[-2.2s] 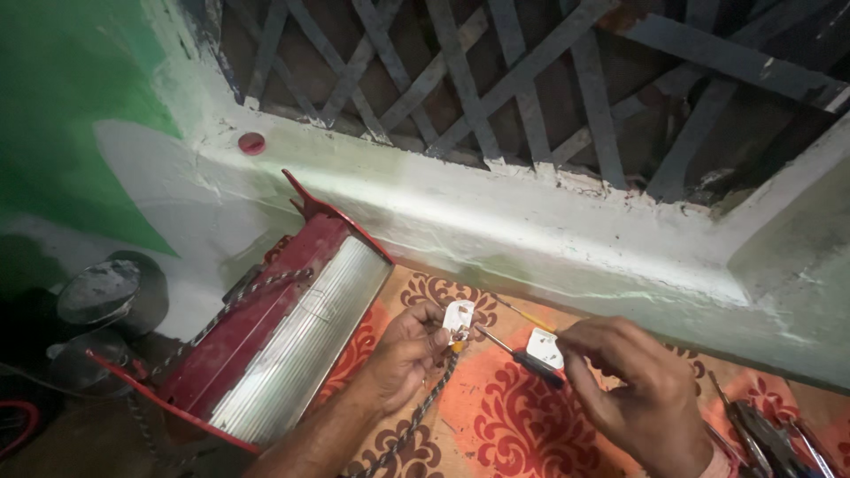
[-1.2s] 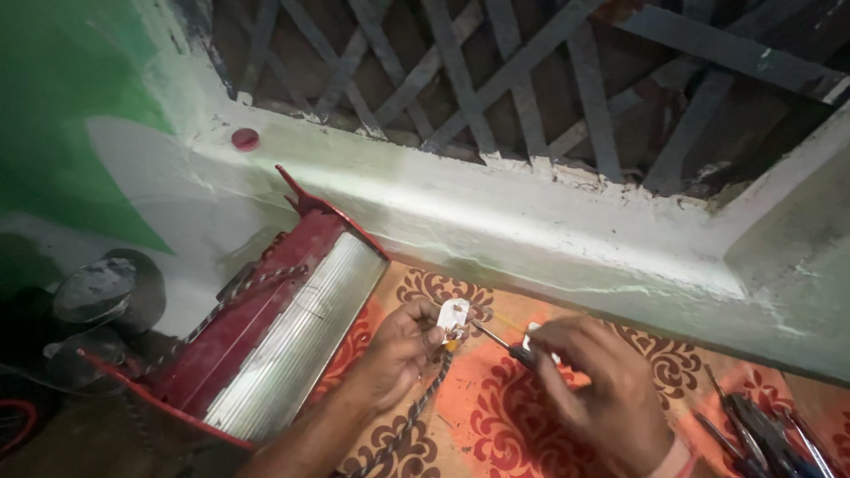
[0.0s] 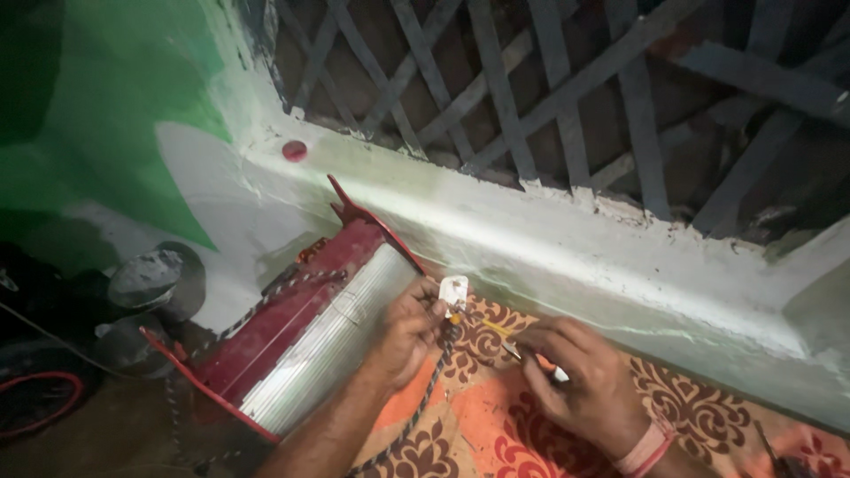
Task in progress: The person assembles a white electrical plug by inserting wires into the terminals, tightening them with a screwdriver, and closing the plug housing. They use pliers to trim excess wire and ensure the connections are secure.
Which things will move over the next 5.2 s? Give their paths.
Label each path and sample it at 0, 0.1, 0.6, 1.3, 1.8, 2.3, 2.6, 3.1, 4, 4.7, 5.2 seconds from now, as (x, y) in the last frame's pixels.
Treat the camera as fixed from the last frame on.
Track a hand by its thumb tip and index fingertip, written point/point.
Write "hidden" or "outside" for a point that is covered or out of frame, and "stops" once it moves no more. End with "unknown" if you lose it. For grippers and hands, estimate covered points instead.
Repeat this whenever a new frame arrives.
white plug base with braided cord: (454, 292) (456, 292) (458, 294) (459, 297) (461, 298) (464, 303) (467, 308) stops
left hand: (444, 305)/(445, 295) (445, 303)/(447, 297) (447, 305)/(447, 297) (450, 308)/(452, 296) (450, 310)/(451, 300) (455, 314)/(453, 306) (459, 325)/(456, 298) (460, 330)/(461, 278) (454, 317)/(466, 284) (456, 318)/(466, 283) (459, 325)/(466, 287)
right hand: (527, 357)/(521, 336) (530, 356)/(521, 336) (531, 362)/(523, 341) (530, 367)/(522, 350) (531, 368)/(525, 352) (533, 368)/(528, 355) (538, 386)/(531, 359) (555, 390)/(525, 353) stops

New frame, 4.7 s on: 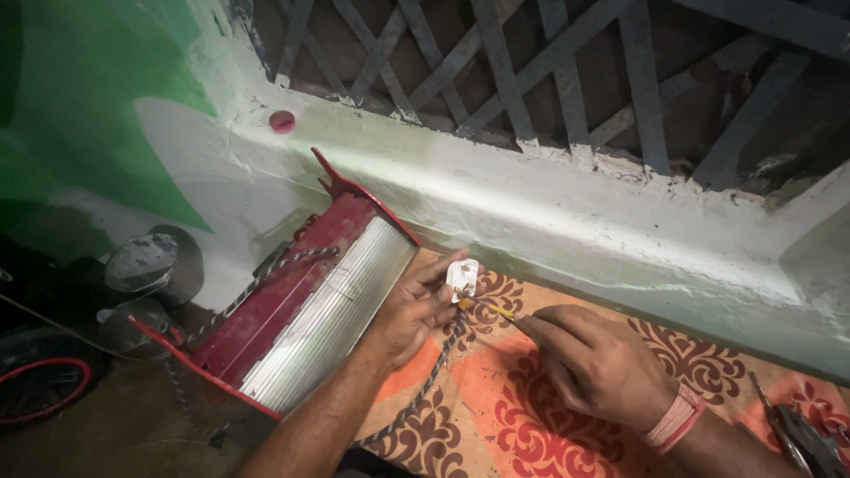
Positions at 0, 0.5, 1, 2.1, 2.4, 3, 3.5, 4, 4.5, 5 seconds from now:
yellow-shaft screwdriver with pink handle: (510, 315) (510, 315) (507, 317) (513, 326) (513, 327) (515, 327) (519, 330) (554, 333) (538, 340) (536, 339)
left hand: (452, 288)/(461, 253) (456, 295)/(462, 256) (460, 300)/(463, 254) (464, 308)/(468, 263) (464, 310)/(468, 265) (464, 312)/(471, 266) (467, 311)/(474, 268) (461, 300)/(473, 264) stops
right hand: (550, 350)/(524, 318) (554, 352)/(525, 320) (556, 364)/(523, 319) (565, 368)/(527, 326) (565, 373)/(528, 330) (559, 361)/(525, 327) (537, 350)/(525, 330) (573, 346)/(557, 330) (558, 362)/(547, 336) (555, 363)/(547, 339)

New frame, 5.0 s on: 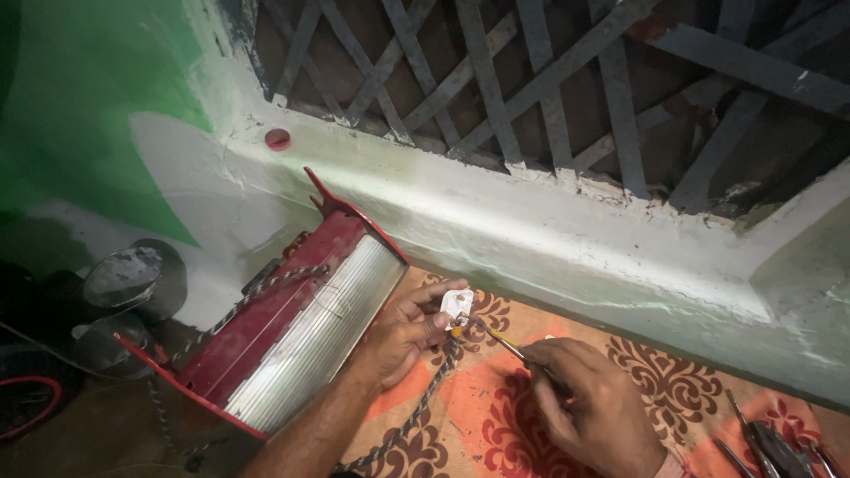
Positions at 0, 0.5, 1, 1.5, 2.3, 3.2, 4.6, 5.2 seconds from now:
left hand: (448, 318)/(460, 284) (453, 329)/(464, 292) (454, 330)/(465, 292) (458, 332)/(470, 296) (460, 329)/(471, 292) (460, 327)/(471, 291) (456, 336)/(467, 296) (459, 336)/(471, 298)
right hand: (538, 376)/(531, 353) (552, 398)/(525, 347) (553, 404)/(526, 355) (540, 396)/(516, 350) (546, 387)/(533, 357) (545, 388)/(533, 359) (551, 398)/(525, 352) (553, 389)/(526, 352)

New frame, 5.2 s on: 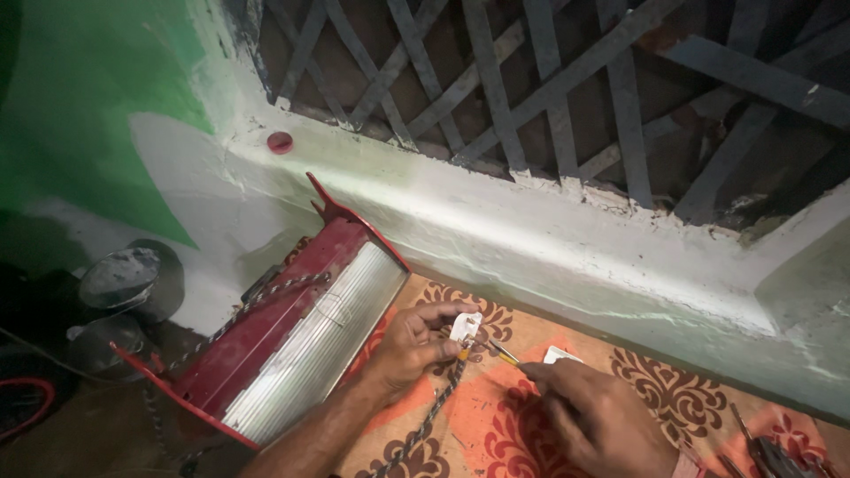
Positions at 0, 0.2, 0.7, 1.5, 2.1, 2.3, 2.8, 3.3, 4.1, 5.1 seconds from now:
white plug base with braided cord: (466, 328) (466, 325) (465, 321) (467, 326) (467, 327) (467, 328) (468, 329) (467, 331) (459, 327) (507, 345)
yellow-shaft screwdriver with pink handle: (518, 364) (521, 365) (549, 369) (537, 352) (536, 349) (532, 347) (533, 350) (535, 351) (534, 397) hidden
left hand: (461, 346)/(473, 308) (460, 344)/(475, 307) (459, 335)/(468, 300) (460, 340)/(472, 303) (463, 340)/(473, 305) (464, 342)/(473, 302) (464, 348)/(473, 305) (463, 351)/(474, 308) (444, 324)/(468, 297) (496, 383)/(482, 371)
right hand: (556, 403)/(529, 364) (551, 393)/(528, 363) (568, 393)/(566, 369) (556, 385)/(549, 360) (562, 384)/(550, 355) (560, 395)/(544, 352) (569, 397)/(546, 353) (568, 387)/(550, 356) (552, 418)/(552, 399) (527, 357)/(520, 341)

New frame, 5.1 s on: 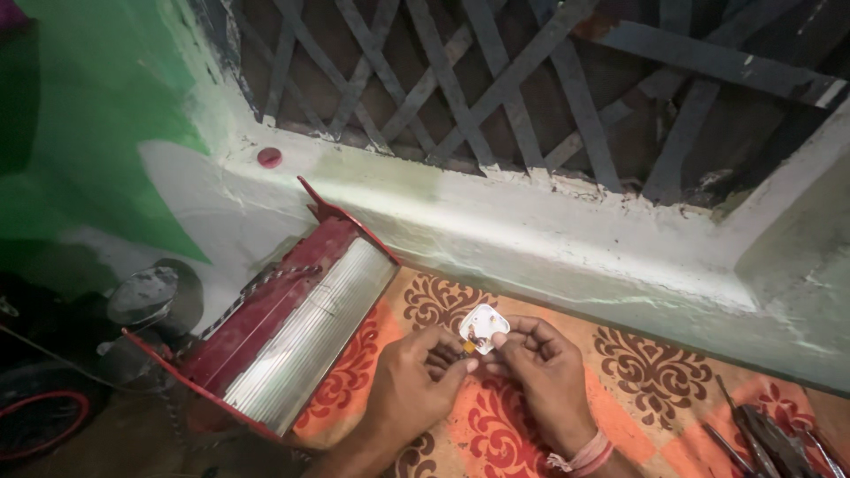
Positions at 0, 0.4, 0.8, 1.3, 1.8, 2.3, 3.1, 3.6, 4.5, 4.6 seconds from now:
white plug base with braided cord: (483, 328) (488, 327) (489, 328) (488, 326) (493, 324) (494, 323) (495, 322) (490, 327) (459, 313) (446, 310)
left hand: (472, 363)/(460, 352) (470, 360)/(458, 352) (468, 359)/(459, 350) (468, 358)/(457, 353) (479, 356)/(482, 333) (479, 358)/(486, 333) (480, 360)/(482, 328) (468, 336)/(471, 314) (445, 321)/(457, 316) (433, 317)/(447, 309)
right hand: (503, 339)/(498, 325) (506, 340)/(502, 324) (507, 339)/(505, 324) (506, 339)/(504, 324) (509, 339)/(508, 323) (510, 340)/(508, 322) (511, 340)/(510, 323) (509, 343)/(507, 322) (586, 313)/(579, 293) (591, 309)/(585, 290)

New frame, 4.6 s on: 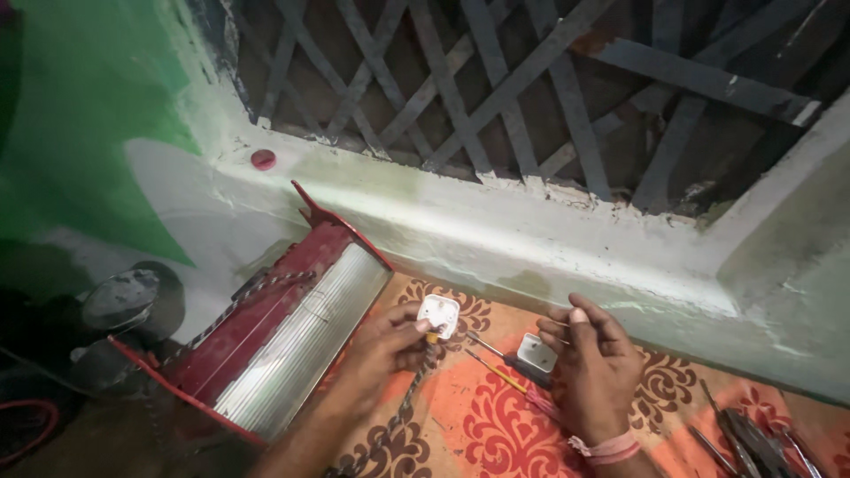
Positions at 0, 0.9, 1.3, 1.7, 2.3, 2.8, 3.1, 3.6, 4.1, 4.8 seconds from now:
black-handled screwdriver: (513, 360) (513, 360) (513, 360) (512, 362) (592, 381) (715, 421) stops
right hand: (580, 316)/(574, 298) (547, 367)/(551, 364) (542, 385)/(545, 369) (542, 392)/(548, 374) (617, 413)/(635, 410) (554, 369)/(548, 361) (559, 361)/(553, 360) (525, 360)/(524, 351) (548, 343)/(548, 335) (542, 352)/(540, 337)

